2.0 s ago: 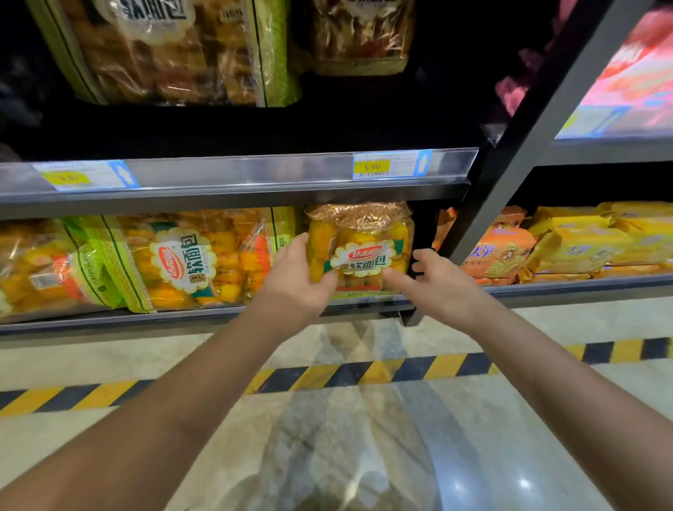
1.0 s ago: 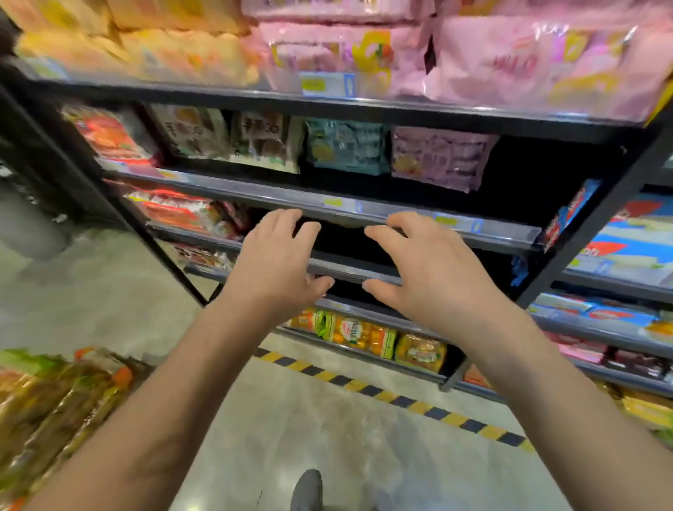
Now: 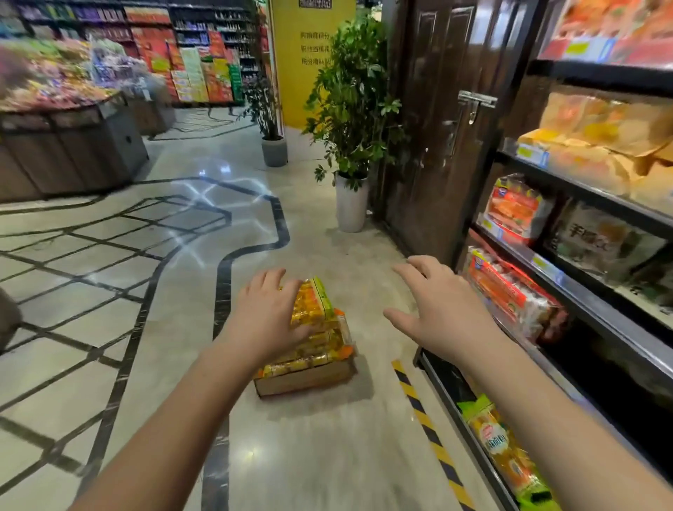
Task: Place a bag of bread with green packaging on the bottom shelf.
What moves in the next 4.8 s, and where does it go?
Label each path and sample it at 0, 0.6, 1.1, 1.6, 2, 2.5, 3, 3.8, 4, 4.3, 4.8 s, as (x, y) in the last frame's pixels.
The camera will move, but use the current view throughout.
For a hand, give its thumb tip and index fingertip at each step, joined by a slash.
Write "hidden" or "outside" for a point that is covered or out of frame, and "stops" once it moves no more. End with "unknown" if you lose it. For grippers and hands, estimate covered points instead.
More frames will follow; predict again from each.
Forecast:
green-edged bag of bread: (305, 302) (305, 302) (305, 302) (305, 302) (305, 302) (287, 306) (288, 310) (286, 285) (287, 259) (299, 212) (346, 174)
left hand: (319, 325)/(303, 275) (263, 272)/(251, 243) (283, 252)/(274, 233) (282, 274)/(273, 261) (276, 302)/(269, 287) (267, 301)/(247, 304) (264, 306)/(253, 313) (268, 271)/(265, 282) (268, 246)/(267, 252) (276, 202)/(274, 202) (314, 152)/(316, 156)
right hand: (384, 307)/(393, 263) (312, 257)/(317, 232) (324, 235)/(327, 220) (314, 260)/(316, 250) (313, 282)/(316, 272) (310, 289)/(320, 285) (311, 292)/(322, 294) (307, 269)/(316, 274) (314, 249)/(320, 247) (328, 202)/(336, 200) (378, 164)/(387, 157)

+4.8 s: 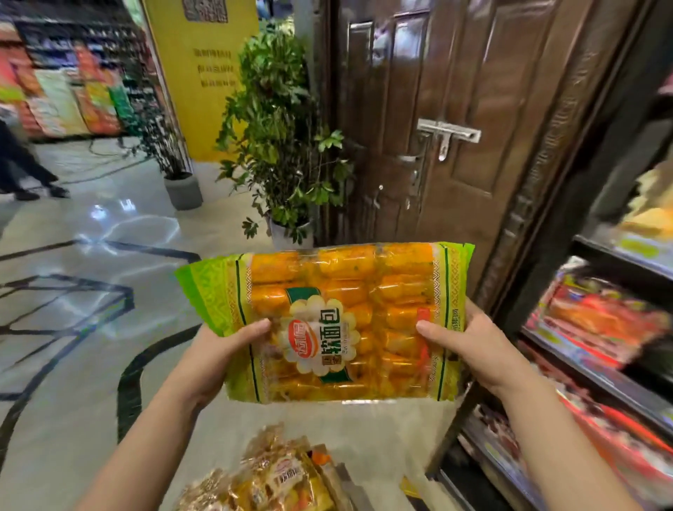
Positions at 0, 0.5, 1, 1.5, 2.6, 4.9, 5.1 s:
green-edged bag of bread: (336, 325) outside hidden hidden outside outside outside
left hand: (270, 334)/(269, 304) (373, 443)/(395, 383) outside unknown
right hand: (419, 326)/(423, 292) outside unknown

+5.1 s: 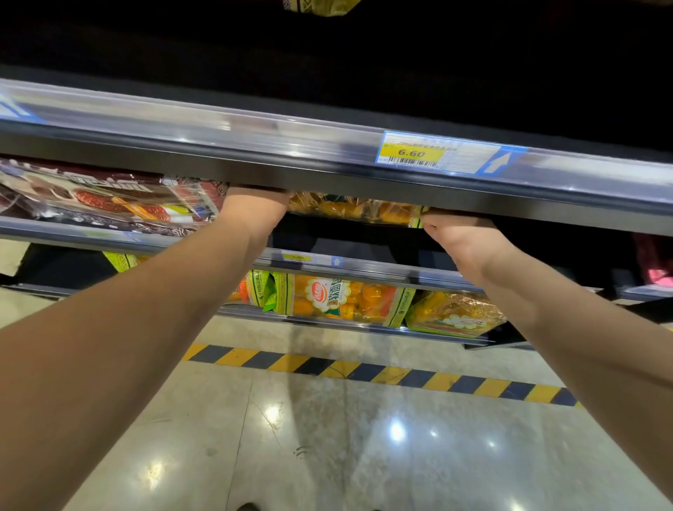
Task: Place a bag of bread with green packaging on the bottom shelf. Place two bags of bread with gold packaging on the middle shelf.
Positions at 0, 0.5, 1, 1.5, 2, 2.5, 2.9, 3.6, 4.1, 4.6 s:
green-edged bag of bread: (352, 208) (328, 208) (328, 208) (328, 208) (328, 208) hidden hidden hidden hidden hidden
left hand: (258, 201)/(273, 190) (294, 229)/(267, 208) (299, 254)/(285, 205) (222, 312)/(208, 139) unknown
right hand: (421, 213)/(427, 217) (412, 226)/(430, 216) (406, 248)/(423, 224) (492, 278)/(500, 144) unknown

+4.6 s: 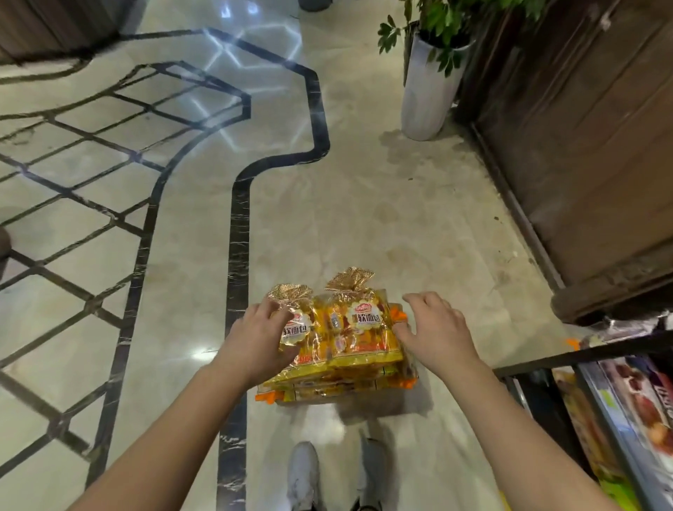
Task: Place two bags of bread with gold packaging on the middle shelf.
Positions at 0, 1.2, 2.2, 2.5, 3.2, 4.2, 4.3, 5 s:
gold tied bag of bread: (299, 332) (293, 333) (294, 318) (295, 277) (438, 161) hidden hidden hidden
gold tied bag of bread: (361, 321) (362, 323) (377, 315) (417, 278) outside hidden hidden hidden
left hand: (301, 346)/(292, 311) (294, 347)/(271, 327) (284, 325)/(279, 309) (279, 280)/(273, 268) (406, 126)/(403, 112) unknown
right hand: (395, 321)/(404, 296) (369, 328)/(380, 310) (382, 320)/(388, 308) (442, 289)/(437, 270) outside unknown

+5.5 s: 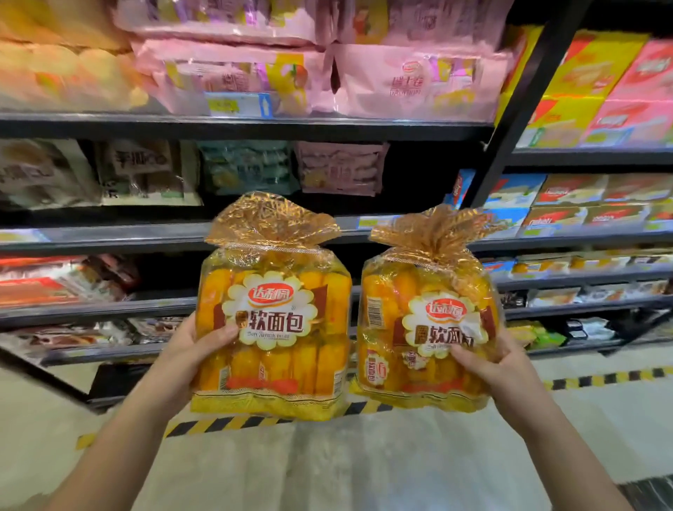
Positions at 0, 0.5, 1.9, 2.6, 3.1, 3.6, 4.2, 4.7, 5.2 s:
gold tied bag of bread: (273, 321) (304, 349) (292, 336) hidden hidden (336, 345) (355, 333) (369, 314) (365, 297)
gold tied bag of bread: (429, 318) (392, 329) (363, 309) (362, 286) (368, 288) (374, 290) hidden hidden hidden
left hand: (240, 339)/(242, 302) (296, 367)/(281, 339) (274, 345)/(269, 333) unknown
right hand: (446, 355)/(455, 308) (401, 346)/(407, 325) (371, 319)/(378, 308) (367, 287)/(383, 282) unknown

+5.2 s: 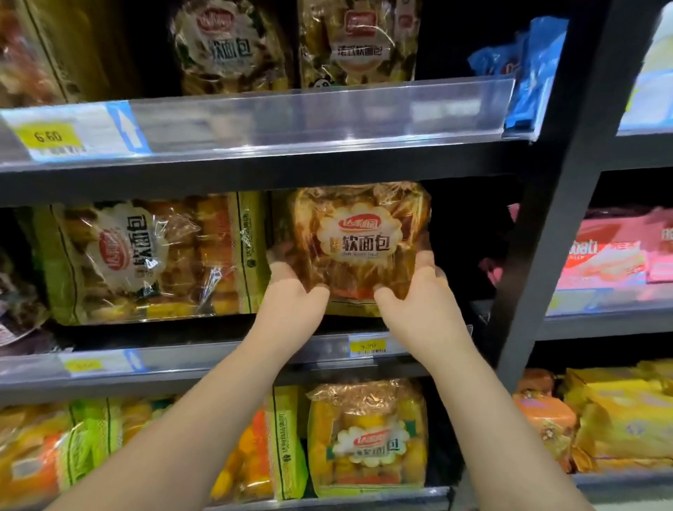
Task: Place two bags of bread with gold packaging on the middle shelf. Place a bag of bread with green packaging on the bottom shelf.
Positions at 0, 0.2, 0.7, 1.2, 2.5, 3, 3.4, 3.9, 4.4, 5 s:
gold tied bag of bread: (360, 248) (363, 238) (360, 229) (360, 234) hidden hidden hidden hidden hidden hidden
left hand: (320, 283)/(299, 274) (326, 272)/(312, 261) (352, 252)/(310, 219) (334, 282)/(322, 286) unknown
right hand: (381, 284)/(421, 243) (391, 277)/(417, 259) (373, 256)/(406, 213) (381, 274)/(403, 254) unknown

